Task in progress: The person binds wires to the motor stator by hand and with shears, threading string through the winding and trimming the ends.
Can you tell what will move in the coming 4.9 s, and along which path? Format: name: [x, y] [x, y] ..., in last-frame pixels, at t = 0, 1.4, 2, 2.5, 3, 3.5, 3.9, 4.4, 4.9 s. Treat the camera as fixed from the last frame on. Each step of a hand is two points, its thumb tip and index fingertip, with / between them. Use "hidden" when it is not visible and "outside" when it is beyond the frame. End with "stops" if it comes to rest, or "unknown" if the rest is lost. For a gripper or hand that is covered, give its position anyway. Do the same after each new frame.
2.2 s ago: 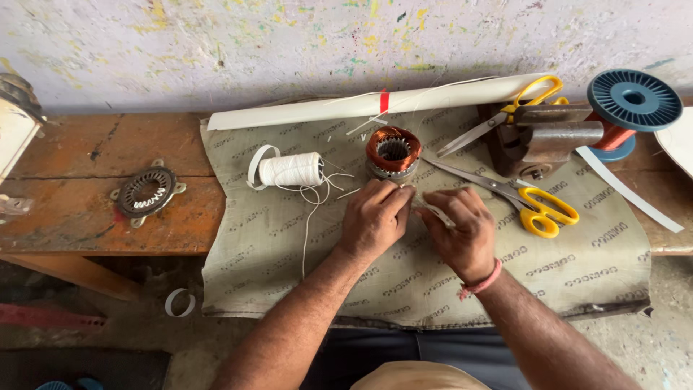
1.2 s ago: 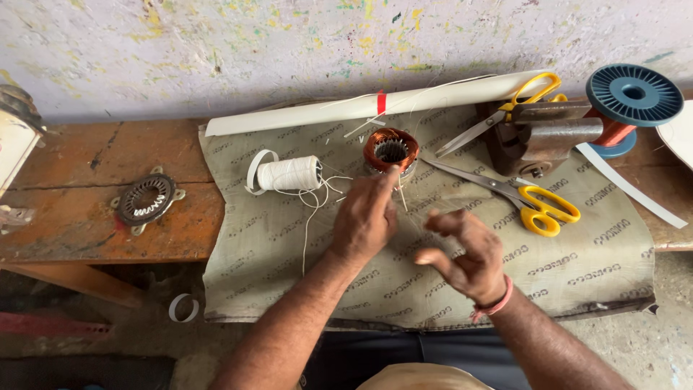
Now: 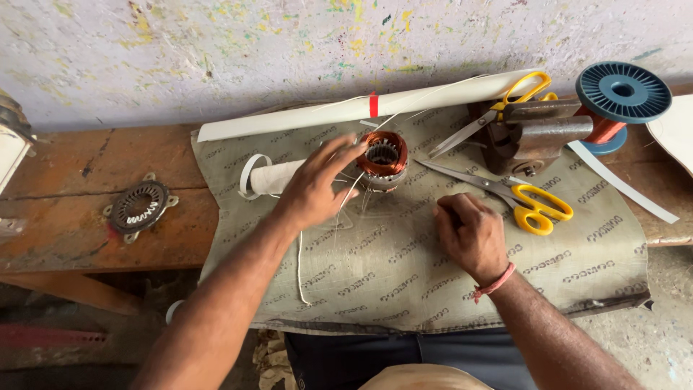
left hand: [358, 197]/[363, 148] [388, 183]/[394, 169] [404, 171]/[401, 159] [406, 175]/[406, 164] [404, 176]/[405, 166] [405, 176]/[406, 167] [405, 175]/[403, 168] [404, 174]/[402, 168] [409, 176]/[409, 162]
right hand: [438, 208]/[443, 203] [426, 181]/[424, 157] [450, 143]/[456, 144] [423, 182]/[422, 175] [418, 183]/[416, 174] [422, 183]/[415, 177] [439, 164]/[431, 145] [428, 177]/[423, 169] [453, 152]/[451, 133]

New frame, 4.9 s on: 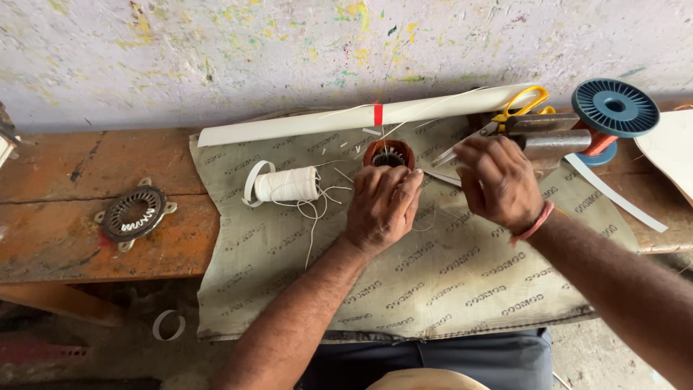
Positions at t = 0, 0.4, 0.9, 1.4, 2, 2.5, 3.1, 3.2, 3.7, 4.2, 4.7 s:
right hand: [461, 162]/[459, 144] [436, 190]/[430, 179] [456, 170]/[472, 139] [438, 186]/[439, 184] [435, 198]/[437, 194] [443, 164]/[447, 163] [436, 180]/[439, 180] [434, 193]/[434, 190] [435, 188]/[444, 188] [435, 179]/[441, 180] [441, 162]/[444, 160]

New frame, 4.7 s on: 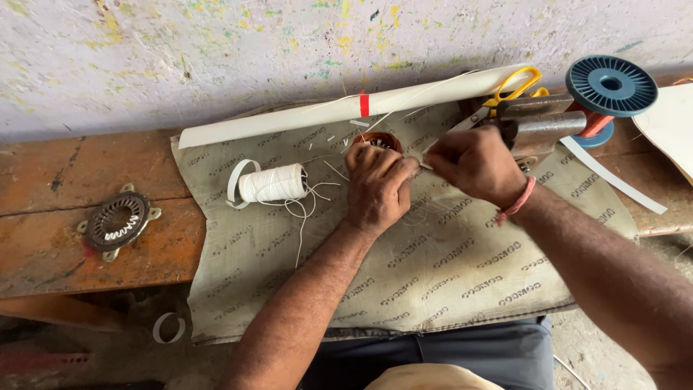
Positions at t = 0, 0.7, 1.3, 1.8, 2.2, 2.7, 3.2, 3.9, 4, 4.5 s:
left hand: [405, 171]/[416, 166] [411, 167]/[417, 163] [408, 171]/[419, 165] [403, 169]/[415, 162] [410, 167]/[417, 166] [409, 171]/[418, 166] [405, 169]/[418, 163] [411, 165]/[413, 159] [414, 167]/[414, 151] [414, 171]/[414, 148]
right hand: [433, 153]/[437, 151] [433, 170]/[433, 169] [432, 156]/[435, 157] [430, 187]/[435, 185] [438, 153]/[440, 150] [432, 162]/[435, 162] [430, 175]/[431, 176] [464, 136]/[464, 140] [488, 160]/[486, 158] [471, 125]/[464, 106]

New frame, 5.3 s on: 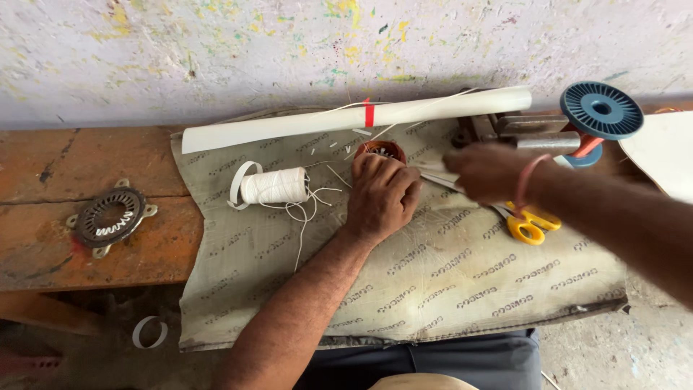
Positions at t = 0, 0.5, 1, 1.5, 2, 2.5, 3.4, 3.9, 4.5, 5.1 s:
smaller yellow-handled scissors: [476, 173] [476, 187] [503, 186] [493, 246] [460, 246] [454, 239] [482, 209] stops
left hand: [418, 179]/[415, 177] [421, 184]/[420, 172] [421, 181]/[419, 174] [424, 179]/[419, 175] [421, 181]/[420, 172] [420, 181]/[419, 175] [407, 191]/[406, 181] [403, 188]/[403, 183] stops
right hand: [468, 187]/[473, 186] [507, 217]/[507, 197] [518, 226]/[515, 204] [561, 290]/[504, 249] [466, 310]/[461, 241] [458, 297]/[455, 238] [435, 195]/[438, 180] [427, 183]/[429, 177] [423, 178]/[427, 172] [421, 165]/[428, 155]

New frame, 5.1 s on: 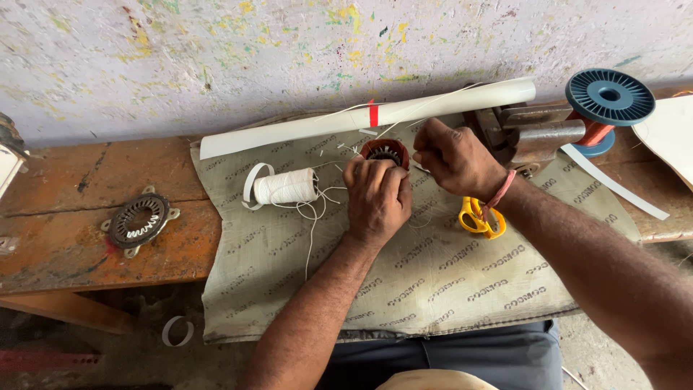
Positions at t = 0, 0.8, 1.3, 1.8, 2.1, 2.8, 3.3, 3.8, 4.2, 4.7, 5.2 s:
copper-wound motor stator: [384, 156] [392, 154] [393, 163] [396, 162] [398, 164] [388, 166] stops
left hand: [404, 177]/[402, 173] [407, 173]/[404, 167] [397, 175]/[391, 173] [409, 164]/[407, 165] [419, 161]/[416, 161] [400, 201]/[387, 183] [396, 191]/[384, 185] [386, 180]/[375, 183] [286, 201]/[281, 199] [344, 183]/[340, 182] [344, 183]/[333, 182]
right hand: [419, 157]/[425, 146] [416, 171]/[409, 156] [422, 163]/[418, 156] [444, 164]/[448, 140] [441, 168]/[443, 142] [405, 182]/[406, 171] [403, 187]/[406, 176] [402, 188]/[403, 180] [438, 181]/[442, 161] [445, 179]/[449, 168] [444, 180]/[448, 166]

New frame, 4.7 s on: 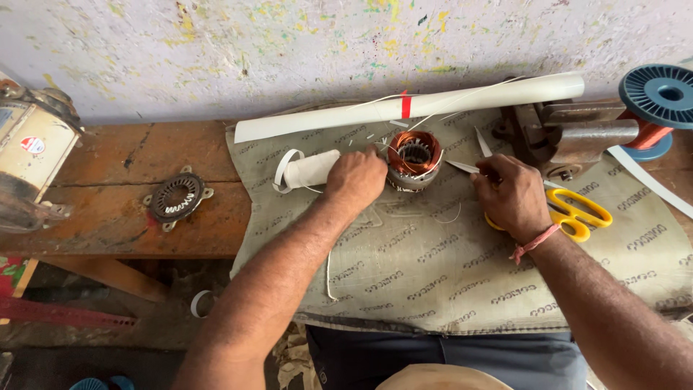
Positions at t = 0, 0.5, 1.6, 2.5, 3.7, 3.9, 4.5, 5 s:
short white wire sleeve: hidden hidden [456, 129] [435, 176] [445, 175] [442, 178] [457, 195] [477, 172]
left hand: [371, 173]/[368, 172] [371, 173]/[360, 171] [414, 205]/[378, 160] [397, 151]/[389, 149] [399, 183]/[391, 154] [413, 177]/[408, 155] [424, 187]/[423, 180] [429, 189]/[428, 183]
right hand: [475, 175]/[480, 164] [474, 176]/[480, 162] [451, 144]/[446, 148] [431, 186]/[436, 183] [428, 187]/[438, 192] [430, 190]/[438, 193] [439, 198]/[446, 195] [460, 181]/[464, 176]

